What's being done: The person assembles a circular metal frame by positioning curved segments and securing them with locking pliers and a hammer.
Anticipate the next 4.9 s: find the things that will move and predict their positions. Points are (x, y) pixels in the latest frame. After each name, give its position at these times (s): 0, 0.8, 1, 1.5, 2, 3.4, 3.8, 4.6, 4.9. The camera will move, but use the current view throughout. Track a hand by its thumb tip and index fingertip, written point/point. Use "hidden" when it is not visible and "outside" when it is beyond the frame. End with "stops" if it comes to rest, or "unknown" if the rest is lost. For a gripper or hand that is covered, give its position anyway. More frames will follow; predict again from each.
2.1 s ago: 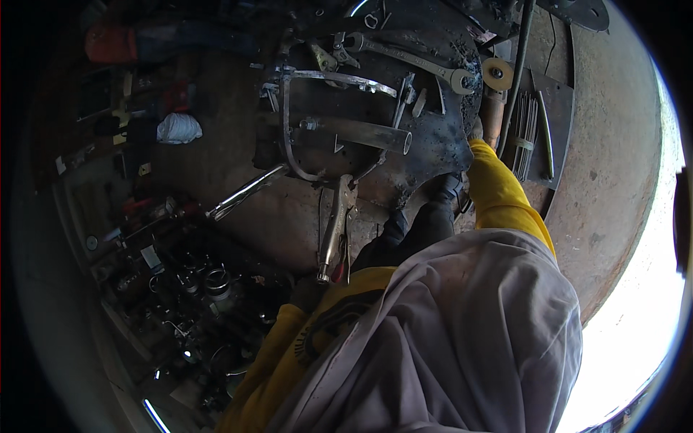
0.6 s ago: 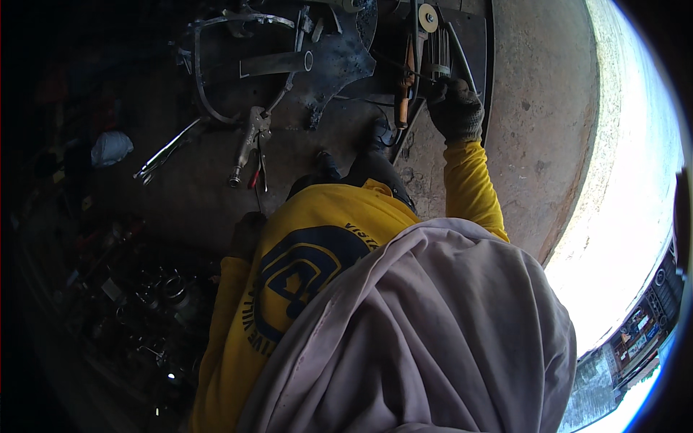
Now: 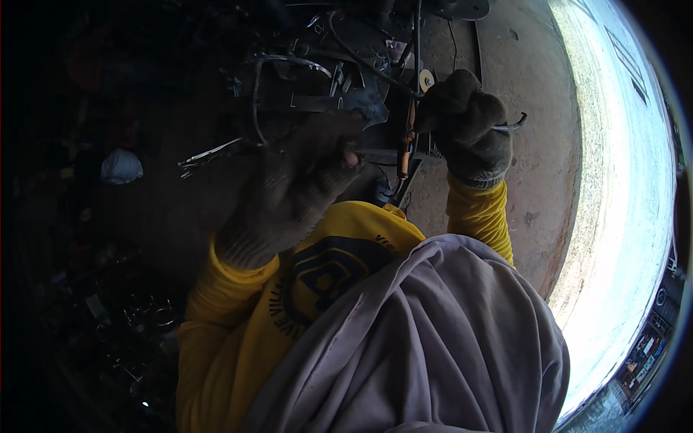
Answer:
curved metal rod: (381, 76) (263, 37) (255, 31) (280, 56) (281, 57) (302, 56) stops
left hand: (337, 168)/(343, 139) (227, 81)/(253, 62) (211, 66)/(238, 36) (237, 62)/(243, 52) (243, 71)/(251, 62) (271, 57)/(277, 51) (261, 53)/(277, 49) (262, 57)/(280, 47) (268, 66)/(288, 53)
right hand: (461, 127)/(459, 124) (334, 34)/(328, 7) (310, 40)/(294, 25) (335, 55)/(327, 45) (338, 61)/(326, 56) (339, 58)/(335, 55) (319, 61)/(307, 58) (329, 57)/(326, 56) (331, 56)/(325, 55)

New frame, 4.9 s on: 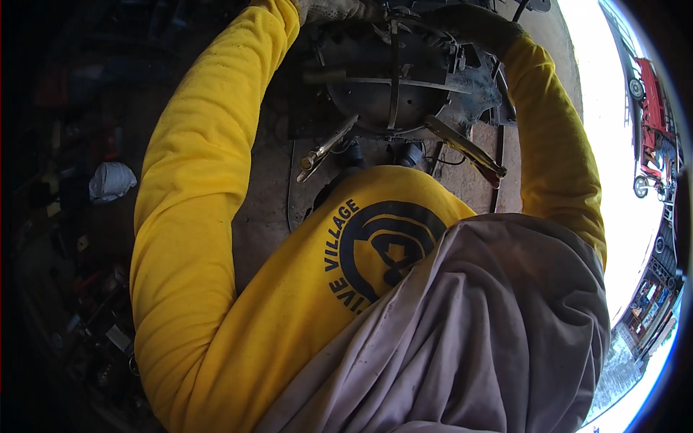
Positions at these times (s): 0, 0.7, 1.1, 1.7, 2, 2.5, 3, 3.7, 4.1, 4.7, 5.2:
curved metal rod: (401, 17) (378, 17) (375, 18) (390, 19) (398, 20) (401, 18) (397, 10) outside outside outside (263, 20)
left hand: (370, 27)/(379, 14) (320, 40)/(326, 24) (315, 38)/(324, 23) (354, 19)/(360, 14) (351, 16)/(360, 14) (341, 16)/(350, 11) (355, 12)/(363, 4) (187, 30)/(217, 20) (178, 47)/(204, 32) (202, 66)/(216, 50) (221, 110)/(217, 97)
right hand: (436, 27)/(422, 23) (431, 24)/(419, 17) (430, 23)/(418, 16) (429, 21)/(417, 12) (427, 19)/(414, 10) (443, 26)/(429, 18) (442, 27)/(436, 20) outside (564, 54)/(550, 40) (510, 137)/(504, 136) (456, 192)/(457, 188)

